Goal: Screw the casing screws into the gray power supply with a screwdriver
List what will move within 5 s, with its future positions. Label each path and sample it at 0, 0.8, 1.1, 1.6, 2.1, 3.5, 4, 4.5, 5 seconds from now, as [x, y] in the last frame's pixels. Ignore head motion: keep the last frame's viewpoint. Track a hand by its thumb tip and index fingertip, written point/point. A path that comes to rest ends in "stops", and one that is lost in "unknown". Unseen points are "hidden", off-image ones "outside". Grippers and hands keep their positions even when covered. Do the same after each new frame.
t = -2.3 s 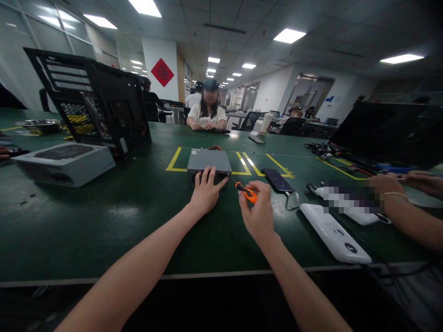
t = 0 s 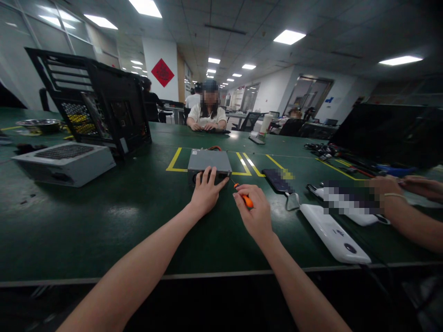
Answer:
orange and black screwdriver: [242, 194] [241, 193] [232, 195] [229, 196] [231, 195] [228, 199] [230, 199] [232, 199] [233, 197]
left hand: [218, 189]/[229, 177] [218, 189]/[228, 178] [213, 190]/[221, 182] stops
right hand: [239, 196]/[239, 194] [240, 200]/[238, 193] [232, 203]/[228, 196] [228, 204]/[223, 202] [231, 203]/[228, 199] [232, 209]/[224, 208] [233, 209]/[225, 209] [234, 207]/[229, 206] [233, 204]/[229, 204]

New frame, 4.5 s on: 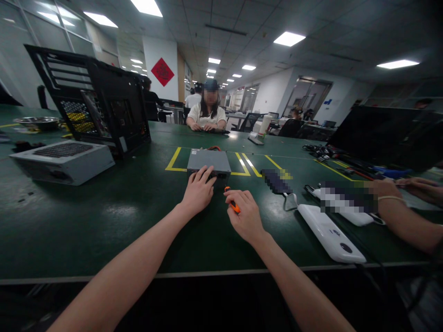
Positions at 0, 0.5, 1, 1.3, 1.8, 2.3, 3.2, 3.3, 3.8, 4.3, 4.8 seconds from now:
orange and black screwdriver: [231, 198] [232, 197] [238, 195] [241, 196] [239, 196] [239, 196] [235, 198] [235, 199] [236, 197] [239, 195] [240, 196]
right hand: [233, 206]/[227, 206] [232, 204]/[228, 203] [238, 200]/[234, 200] [240, 200]/[237, 201] [238, 200]/[234, 201] [237, 200]/[234, 200] [234, 203]/[231, 203] [234, 203]/[231, 203] [235, 202]/[232, 202] [236, 199]/[234, 199] [238, 199]/[237, 196]

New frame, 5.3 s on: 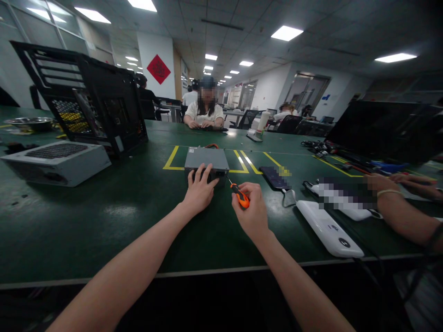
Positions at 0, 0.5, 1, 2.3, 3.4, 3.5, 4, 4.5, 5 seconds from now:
left hand: [212, 189]/[219, 180] [212, 190]/[219, 180] [211, 190]/[219, 180] [212, 189]/[221, 179] [209, 182]/[212, 168] [209, 182]/[212, 168] [212, 181]/[213, 170] [216, 183]/[213, 167] [219, 181]/[214, 169]

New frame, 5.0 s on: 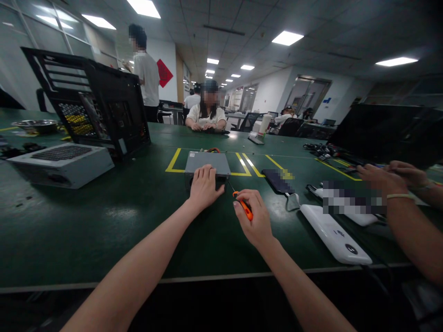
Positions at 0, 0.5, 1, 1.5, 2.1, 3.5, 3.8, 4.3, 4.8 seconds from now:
left hand: [222, 185]/[217, 172] [219, 186]/[217, 170] [214, 197]/[226, 184] [215, 195]/[227, 181] [215, 193]/[227, 181] unknown

